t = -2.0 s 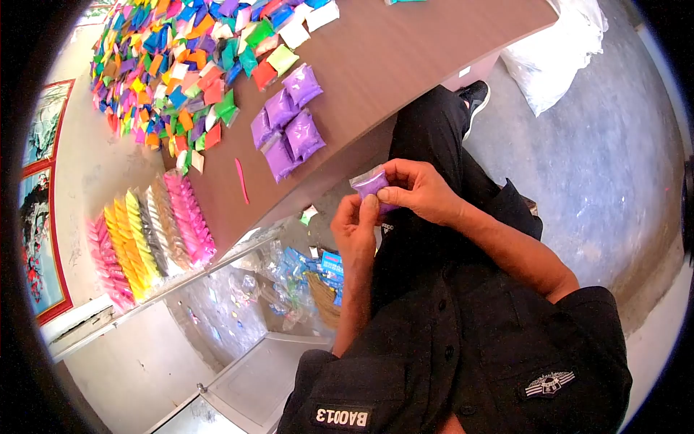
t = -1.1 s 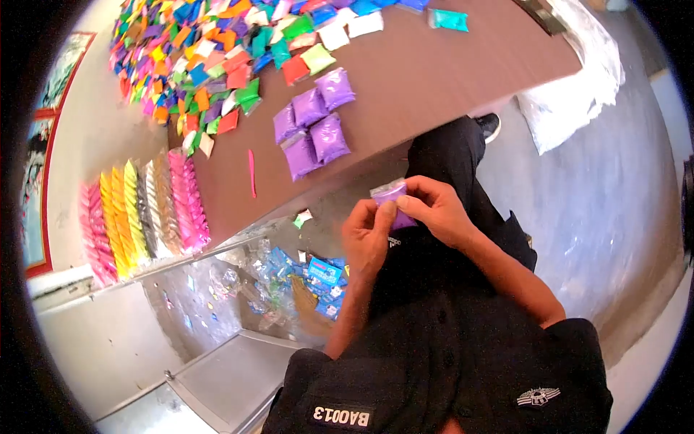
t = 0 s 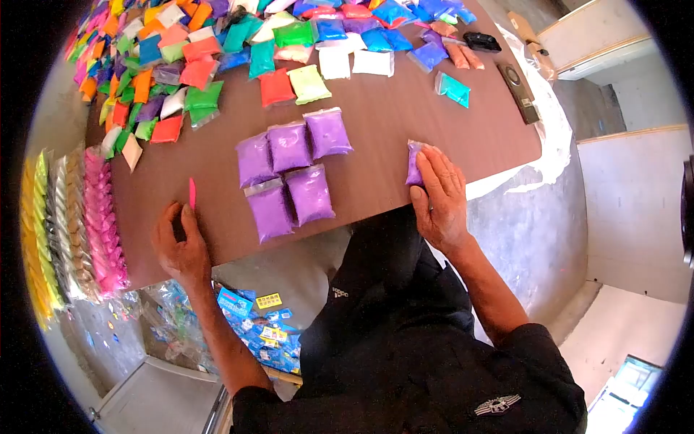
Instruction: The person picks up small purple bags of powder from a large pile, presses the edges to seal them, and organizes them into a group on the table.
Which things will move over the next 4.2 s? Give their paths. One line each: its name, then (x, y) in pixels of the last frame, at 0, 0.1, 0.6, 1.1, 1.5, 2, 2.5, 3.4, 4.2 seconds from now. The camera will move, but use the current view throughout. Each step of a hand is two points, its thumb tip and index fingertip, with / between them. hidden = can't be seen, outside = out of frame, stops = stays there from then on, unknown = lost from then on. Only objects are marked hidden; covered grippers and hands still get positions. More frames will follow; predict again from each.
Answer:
small purple bag: (419, 164) (419, 163) (427, 166) (426, 164) (424, 165) (424, 165) (438, 164) stops
pink plastic sculpting tool: (192, 199) (191, 194) (191, 198) (189, 200) (190, 201) (194, 198) (191, 204) (186, 219) (204, 228)
left hand: (185, 211)/(175, 205) (183, 208)/(174, 203) (186, 212)/(179, 208) (184, 212)/(177, 210) (187, 212)/(179, 209) (191, 211)/(181, 210) (191, 217)/(186, 219) (187, 226)/(183, 236) (206, 237)/(198, 240)
right hand: (415, 186)/(423, 155) (417, 186)/(423, 155) (422, 200)/(431, 166) (417, 197)/(428, 165) (418, 195)/(429, 162) (421, 185)/(430, 158) (436, 187)/(443, 167) stops

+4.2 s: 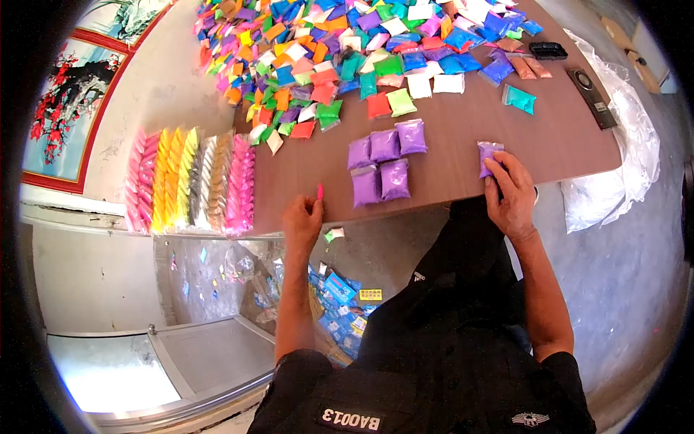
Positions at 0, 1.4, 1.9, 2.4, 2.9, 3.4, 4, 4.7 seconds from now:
small purple bag: (490, 158) (512, 153) stops
pink plastic sculpting tool: (320, 196) (492, 137) (506, 133) (510, 128) (495, 136) (495, 138) (504, 154) (503, 139)
left hand: (319, 200)/(313, 203) (488, 140)/(487, 137) (501, 131)/(498, 130) (506, 124)/(501, 125) (489, 136)/(486, 136) (490, 140)/(486, 140) (500, 156)/(496, 156) (498, 138)/(494, 137)
right hand: (494, 179)/(492, 160) (522, 177)/(519, 162) (522, 178)/(520, 160) (522, 178)/(520, 164) (518, 178)/(519, 162) stops

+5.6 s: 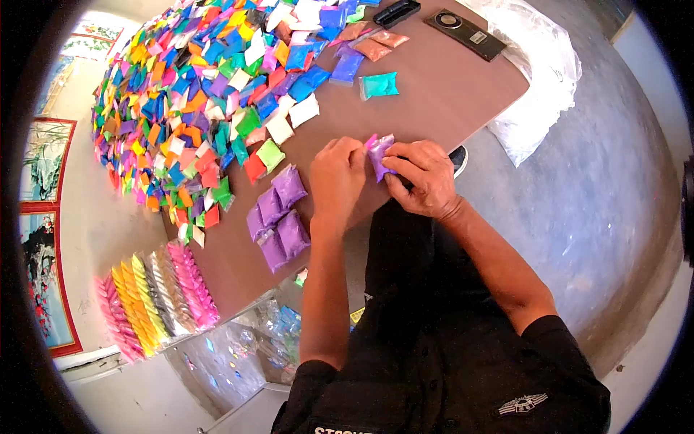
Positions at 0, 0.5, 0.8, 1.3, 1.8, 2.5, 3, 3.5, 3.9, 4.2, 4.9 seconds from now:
small purple bag: (382, 156) (382, 158) (379, 158) (376, 158) (373, 157) (370, 157) (368, 155) (367, 141) (369, 133) (371, 136) (379, 159)
pink plastic sculpting tool: (368, 144) (370, 164) (371, 166) (365, 167) (359, 162) (358, 165) (357, 164) (362, 157) (353, 146) (347, 146) (355, 150)
left hand: (360, 149)/(358, 149) (363, 169)/(361, 168) (367, 176)/(364, 176) (364, 176)/(363, 179) (357, 173)/(354, 175) (357, 171)/(353, 174) (356, 171)/(353, 173) (357, 167)/(355, 170) (349, 154)/(348, 155) stops
right hand: (394, 175)/(389, 163) (392, 176)/(391, 162) (393, 167)/(388, 154) (390, 163)/(384, 152) (386, 156)/(385, 150) (384, 157)/(387, 152) (381, 158)/(392, 149) (384, 160)/(388, 150) (380, 149)/(382, 132) (380, 157)/(375, 134) (390, 182)/(386, 166)

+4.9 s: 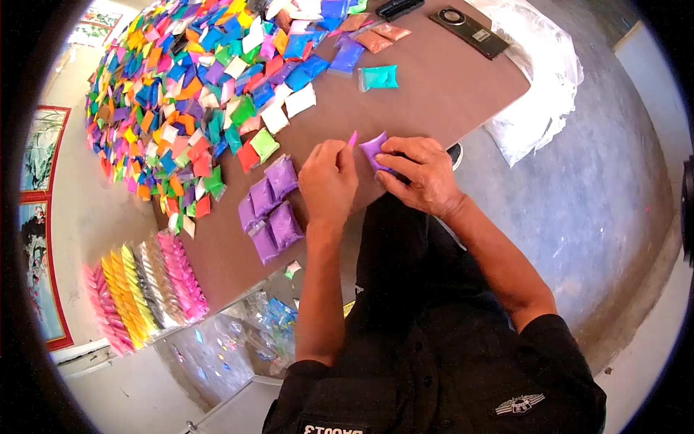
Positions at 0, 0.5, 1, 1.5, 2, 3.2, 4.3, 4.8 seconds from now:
small purple bag: (376, 152) (376, 151) (379, 151) (376, 152) (376, 151) (374, 158) (368, 160) (371, 165)
pink plastic sculpting tool: (351, 142) (359, 137) (370, 135) (361, 140) (356, 144) (360, 164) (213, 244) (211, 243)
left hand: (345, 149)/(343, 149) (352, 137)/(348, 140) (362, 134)/(356, 140) (352, 141)/(346, 143) (349, 150)/(345, 153) (358, 169)/(352, 174) (214, 248)/(215, 252) (210, 248)/(214, 250)
right hand: (387, 176)/(384, 160) (388, 174)/(384, 159) (387, 173)/(384, 158) (388, 174)/(384, 159) (385, 172)/(382, 158) (383, 167)/(378, 157) (371, 185)/(364, 155) (385, 172)/(367, 156)

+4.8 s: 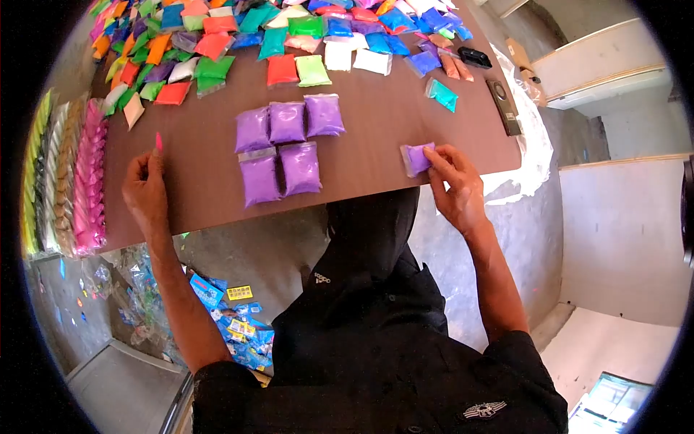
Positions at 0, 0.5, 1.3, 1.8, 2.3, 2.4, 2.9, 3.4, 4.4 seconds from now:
small purple bag: (418, 158) (410, 158) (343, 165) stops
pink plastic sculpting tool: (158, 145) (169, 134) (154, 137) (147, 123) (141, 110) (138, 101) (143, 98) (143, 92) (158, 124)
small purple bag: outside outside outside outside outside outside outside outside (401, 132)
right hand: (433, 171)/(430, 150) (415, 183)/(422, 154) (346, 194)/(352, 164) (338, 185)/(345, 157) (365, 107)/(365, 90) (353, 58)/(353, 41) outside outside (420, 121)/(406, 124)

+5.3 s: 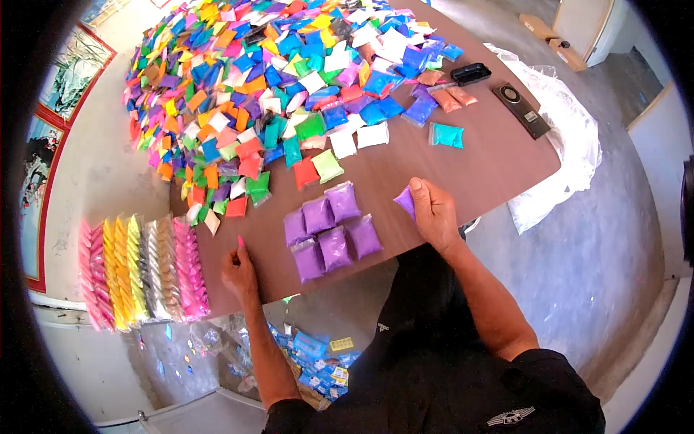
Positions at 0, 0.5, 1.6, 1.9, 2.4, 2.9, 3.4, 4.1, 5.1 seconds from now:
pink plastic sculpting tool: (241, 245) (246, 246) (250, 256) stops
small purple bag: (407, 200) (408, 189) (412, 189) (407, 201) (423, 274) (441, 276) (423, 292) (429, 306) (429, 292)
left hand: (240, 248)/(239, 252) (245, 247)/(241, 251) (215, 257)/(226, 263) (283, 268)/(275, 266) (423, 289)/(417, 275) (450, 316)/(446, 302) (420, 294)/(415, 290) (431, 299)/(426, 299) (430, 296)/(428, 295)
right hand: (415, 182)/(415, 199) (403, 196)/(403, 187) (415, 198)/(412, 191) (410, 214)/(405, 199) (434, 281)/(442, 257) (446, 276)/(441, 276) (425, 300)/(420, 292) (426, 314)/(424, 307) (441, 293)/(436, 289)

